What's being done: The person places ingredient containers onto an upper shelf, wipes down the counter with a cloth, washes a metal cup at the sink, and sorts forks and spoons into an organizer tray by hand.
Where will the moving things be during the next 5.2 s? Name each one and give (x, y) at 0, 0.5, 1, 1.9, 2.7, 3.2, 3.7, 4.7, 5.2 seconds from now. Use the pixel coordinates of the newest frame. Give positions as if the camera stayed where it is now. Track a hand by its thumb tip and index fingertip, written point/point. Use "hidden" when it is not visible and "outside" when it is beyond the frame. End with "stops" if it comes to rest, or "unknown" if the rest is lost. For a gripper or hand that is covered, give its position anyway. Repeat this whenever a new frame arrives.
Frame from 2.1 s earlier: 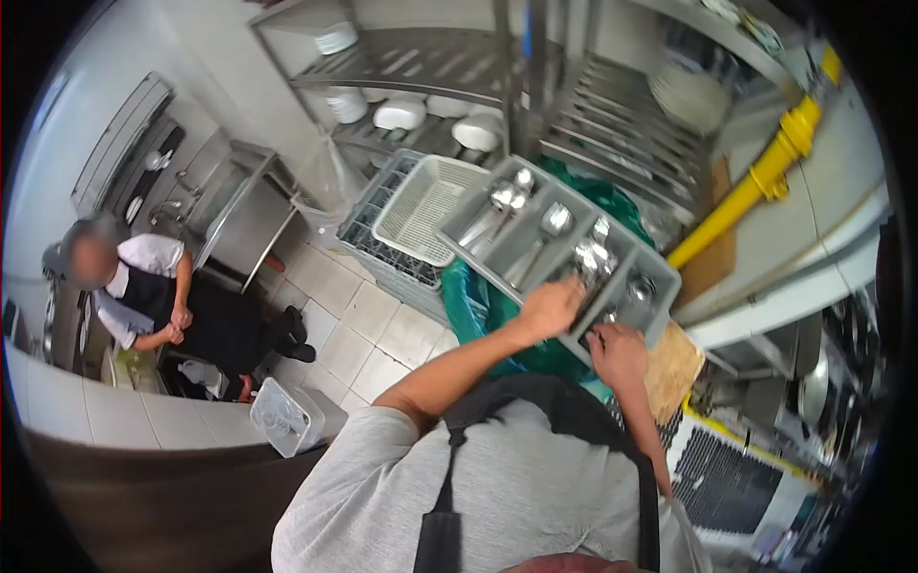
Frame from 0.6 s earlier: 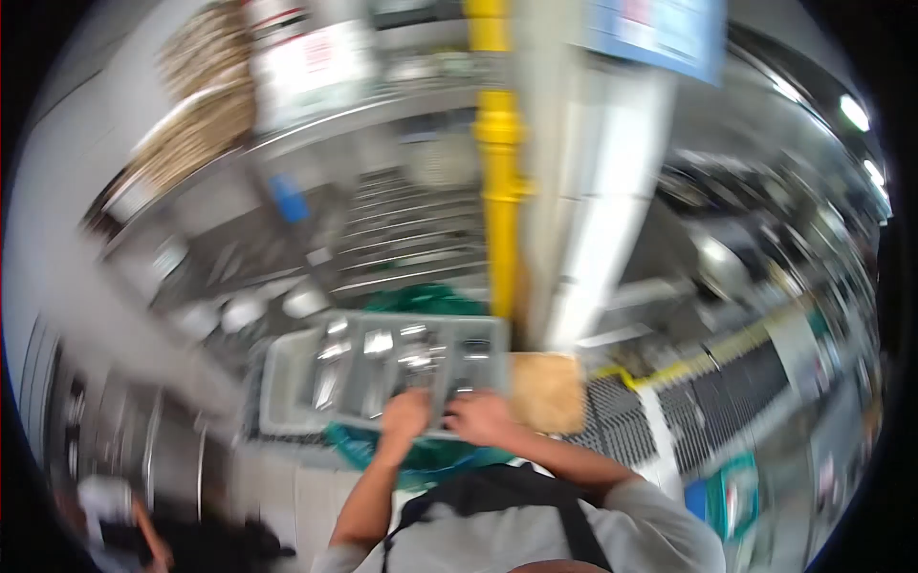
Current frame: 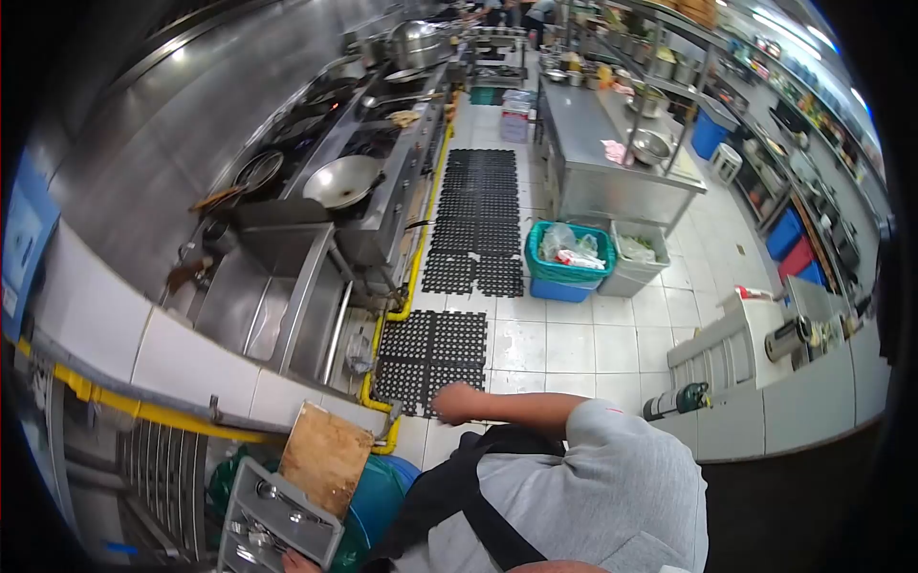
metal fork: hidden hidden hidden hidden hidden (272, 559) (258, 544) (256, 546) outside
left hand: (290, 548)/(291, 552) (295, 552)/(295, 555) (301, 556)/(298, 555) (282, 552)/(290, 554) (278, 565)/(279, 559) (287, 569)/(295, 569) (271, 549)/(302, 565) (264, 550)/(280, 540) outside/(262, 563)
right hand: (446, 417)/(445, 412) (574, 440)/(581, 444) (580, 462)/(585, 465) (558, 414)/(563, 422) (297, 511)/(304, 510) (241, 546)/(253, 541) (242, 540)/(263, 546) (258, 545)/(260, 550) (291, 571)/(309, 565)

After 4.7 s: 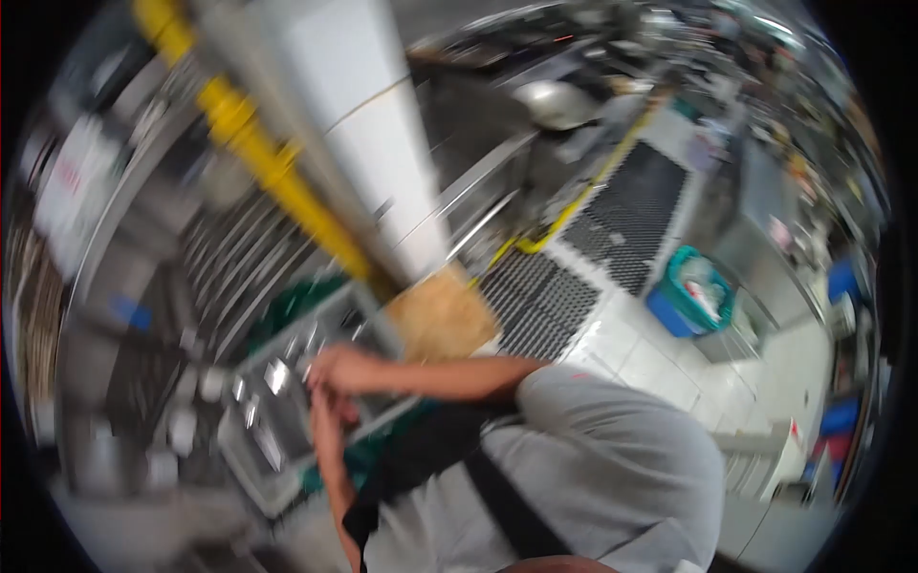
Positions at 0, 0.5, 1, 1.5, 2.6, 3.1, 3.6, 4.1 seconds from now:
metal fork: (311, 378) (300, 417) hidden hidden hidden hidden hidden hidden
metal fork: hidden (293, 355) (293, 355) (293, 355) (277, 360) (295, 375) hidden hidden
left hand: (317, 386)/(339, 384) (280, 408)/(303, 398) (320, 384)/(300, 377) (334, 386)/(319, 366) (250, 339)/(250, 336) (276, 356)/(257, 343) (340, 391)/(322, 384) (339, 393)/(328, 389)
right hand: (318, 378)/(315, 384) (335, 421)/(359, 424) (357, 406)/(359, 400) (361, 410)/(366, 401) (358, 412)/(364, 403) (354, 410)/(360, 402) (329, 334)/(321, 326) (354, 363)/(347, 347)

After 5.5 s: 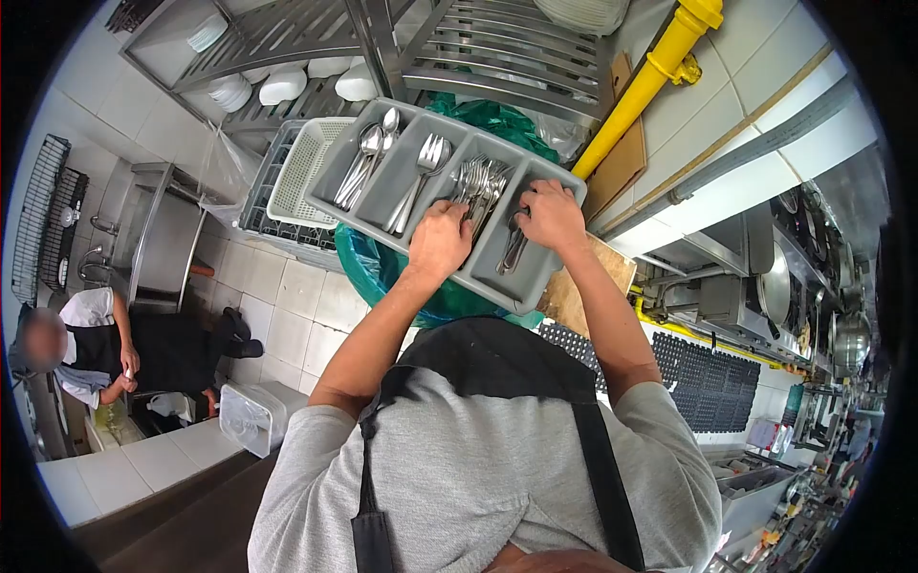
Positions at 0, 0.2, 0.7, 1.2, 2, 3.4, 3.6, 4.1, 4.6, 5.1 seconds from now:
metal fork: hidden hidden (464, 193) (494, 175) (507, 287) (494, 288) (493, 287) (489, 284) (488, 286) (491, 211)
left hand: (466, 222)/(464, 208) (460, 222)/(460, 214) (460, 217)/(456, 213) (476, 213)/(474, 217) (367, 201)/(537, 175) unknown
right hand: (523, 219)/(528, 207) (523, 218)/(528, 207) (523, 217)/(529, 206) (524, 180)/(513, 166) (502, 300)/(482, 301) (494, 306)/(477, 304) (492, 305)/(476, 303) (490, 302)/(473, 300) (494, 299)/(474, 298) (499, 171)/(489, 168)

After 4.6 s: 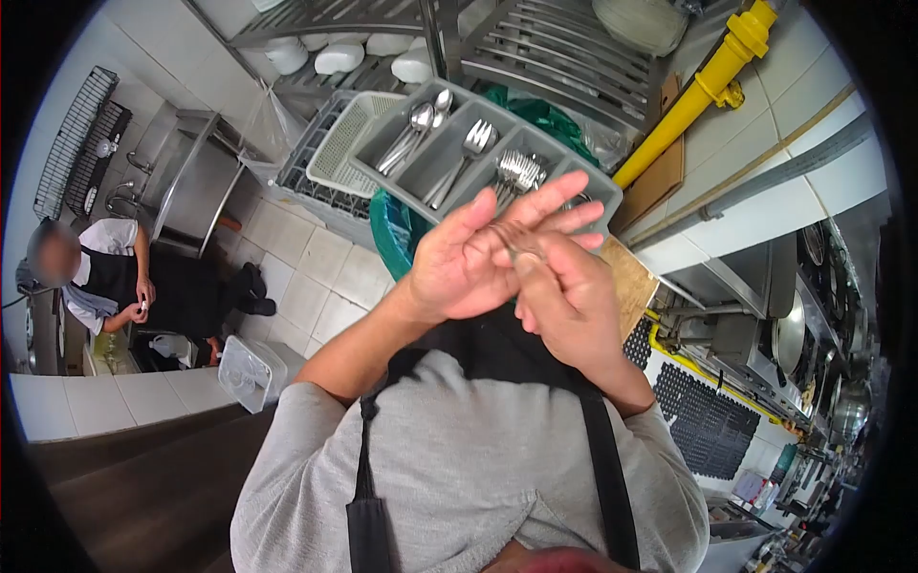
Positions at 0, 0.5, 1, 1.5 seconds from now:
metal fork: (521, 245) (529, 197) hidden hidden
left hand: (482, 178)/(576, 174) (383, 232)/(384, 258) (366, 388)/(365, 392) (353, 321)/(359, 329)
right hand: (524, 258)/(505, 255) (542, 160)/(533, 156) (522, 148)/(518, 151) (462, 198)/(473, 167)

